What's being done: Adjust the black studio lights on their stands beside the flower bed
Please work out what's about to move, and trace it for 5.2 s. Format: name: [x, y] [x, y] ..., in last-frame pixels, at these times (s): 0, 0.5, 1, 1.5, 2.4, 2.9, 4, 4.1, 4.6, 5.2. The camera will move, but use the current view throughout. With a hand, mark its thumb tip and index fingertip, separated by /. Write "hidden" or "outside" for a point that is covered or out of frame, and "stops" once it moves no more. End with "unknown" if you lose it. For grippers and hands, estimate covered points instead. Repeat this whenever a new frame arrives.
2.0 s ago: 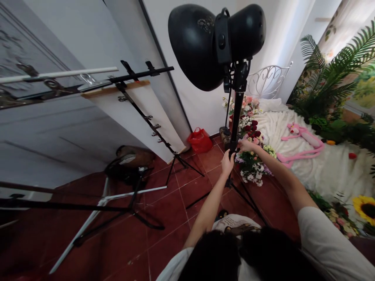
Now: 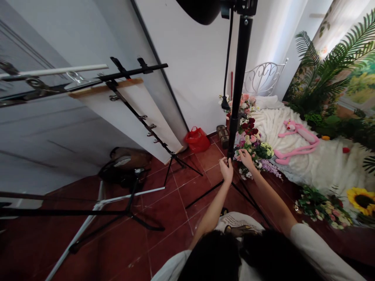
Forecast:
black dome-reflector studio light on stand: [245, 27] [236, 155] [236, 155] [236, 155] [236, 155] [236, 155] [236, 155] [236, 155] [236, 155] [242, 28]
left hand: [230, 159]/[227, 157] [262, 174]/[260, 174] [320, 236]/[319, 232] [339, 261]/[344, 258] [330, 256]/[338, 257] [337, 263]/[334, 260] [262, 170]/[263, 167] [254, 166]/[255, 164] [229, 157]/[226, 152] [233, 151]/[230, 146]
right hand: [239, 150]/[238, 151] [264, 183]/[262, 183] [311, 247]/[306, 243] [336, 270]/[328, 270] [347, 258]/[364, 264] [340, 276]/outside [276, 182]/[275, 181] [268, 176]/[267, 176] [241, 154]/[240, 155] [237, 149]/[236, 146]

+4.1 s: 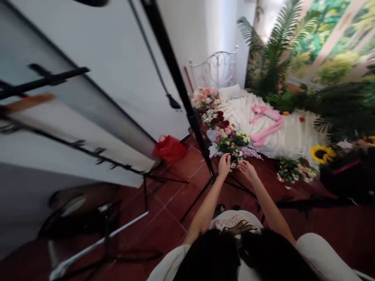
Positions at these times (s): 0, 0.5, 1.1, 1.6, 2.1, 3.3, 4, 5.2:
black dome-reflector studio light on stand: [154, 17] [154, 17] [149, 8] [148, 7] [159, 54] [199, 137] stops
black LED studio light with red stripe on stand: [350, 172] [350, 172] [350, 172] [350, 172] [350, 172] [350, 172] [350, 172] [374, 165]
left hand: [229, 157]/[230, 154] [201, 156]/[198, 152] [204, 149]/[200, 145] [204, 149]/[200, 146] [204, 150]/[201, 146] [214, 164]/[212, 163] [292, 195]/[291, 192] [309, 208]/[310, 202]
right hand: [244, 161]/[243, 161] [214, 149]/[213, 151] [208, 145]/[207, 143] [195, 136]/[198, 122] [192, 143]/[198, 139] [222, 152]/[222, 154] [288, 211]/[286, 211] [323, 200]/[327, 200]

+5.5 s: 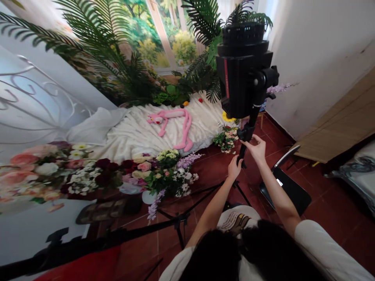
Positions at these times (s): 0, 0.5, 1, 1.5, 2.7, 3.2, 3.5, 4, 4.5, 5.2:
left hand: [241, 159]/[240, 155] [241, 160]/[240, 155] [242, 160]/[240, 156] [188, 172]/[189, 169] [99, 243]/[88, 245] [103, 241]/[88, 247] [101, 243]/[87, 246] [97, 243]/[88, 247] [98, 242]/[90, 246] [126, 237]/[125, 241]
right hand: [243, 140]/[246, 136] [247, 165]/[248, 165] [243, 171]/[244, 168] [208, 166]/[208, 169] [106, 226]/[103, 225] [94, 247]/[86, 244] [61, 270]/[65, 250] outside [102, 229]/[104, 225] [134, 211]/[137, 208]

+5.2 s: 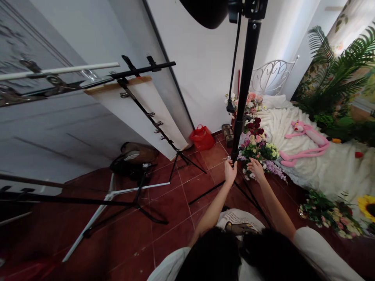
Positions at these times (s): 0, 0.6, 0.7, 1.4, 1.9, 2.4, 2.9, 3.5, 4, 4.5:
black dome-reflector studio light on stand: [253, 30] [258, 150] [258, 150] [258, 150] [258, 150] [258, 150] [258, 150] [258, 150] [258, 150] [255, 29]
left hand: [236, 162]/[233, 161] [293, 202]/[290, 200] [309, 220]/[306, 217] [340, 269]/[346, 268] [342, 273]/[347, 269] [339, 271]/[339, 269] [341, 273]/[341, 269] [279, 188]/[281, 186] [239, 166]/[241, 164] [235, 153]/[234, 147]
right hand: [251, 160]/[250, 159] [300, 225]/[299, 222] [311, 243]/[308, 238] outside outside outside [328, 279]/outside [293, 206]/[294, 204] [258, 173]/[258, 172] [241, 148]/[240, 146]

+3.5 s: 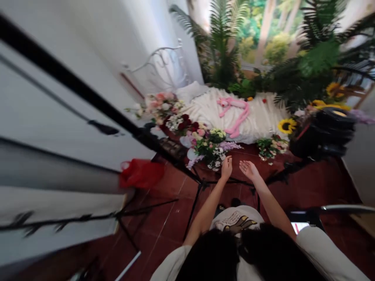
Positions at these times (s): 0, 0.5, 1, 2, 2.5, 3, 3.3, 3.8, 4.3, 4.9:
black dome-reflector studio light on stand: [29, 51] [29, 51] outside outside [2, 48] outside [175, 147] stops
black LED studio light with red stripe on stand: [322, 137] [322, 137] [322, 137] [322, 137] [322, 137] [322, 137] [322, 137] [322, 137] [322, 137] [313, 138]
left hand: [231, 159]/[232, 156] [189, 170]/[191, 167] [173, 163]/[170, 159] [174, 164]/[170, 160] [174, 163]/[170, 158] [174, 166]/[170, 162] [193, 168]/[191, 168] [248, 160]/[246, 158] [282, 173]/[281, 170] [284, 175]/[284, 174]
right hand: [246, 162]/[245, 161] [209, 161]/[208, 161] [178, 154]/[176, 153] [156, 155]/[159, 149] [178, 153]/[175, 149] unknown

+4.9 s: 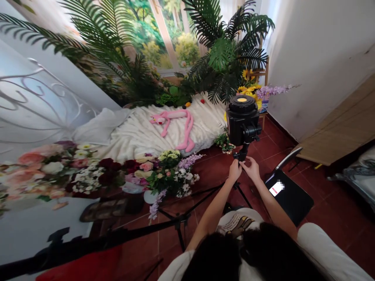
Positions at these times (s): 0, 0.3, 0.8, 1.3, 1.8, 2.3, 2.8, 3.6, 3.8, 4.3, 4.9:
black LED studio light with red stripe on stand: [244, 123] [244, 107] [253, 68] [253, 69] [265, 69] hidden hidden hidden hidden hidden hidden
left hand: [243, 163]/[242, 162] [243, 163]/[241, 158] [243, 162]/[241, 157] [243, 162]/[242, 158] [230, 164]/[231, 162] [172, 188]/[176, 185] [141, 221]/[147, 215] [101, 243]/[91, 244] [101, 242]/[90, 245] [100, 243]/[94, 242] [98, 245]/[92, 245]
right hand: [242, 163]/[245, 159] [243, 153]/[245, 148] [250, 151]/[251, 146] [246, 167]/[247, 167] [235, 174]/[236, 172] [190, 184]/[190, 182] [161, 209]/[161, 207] unknown

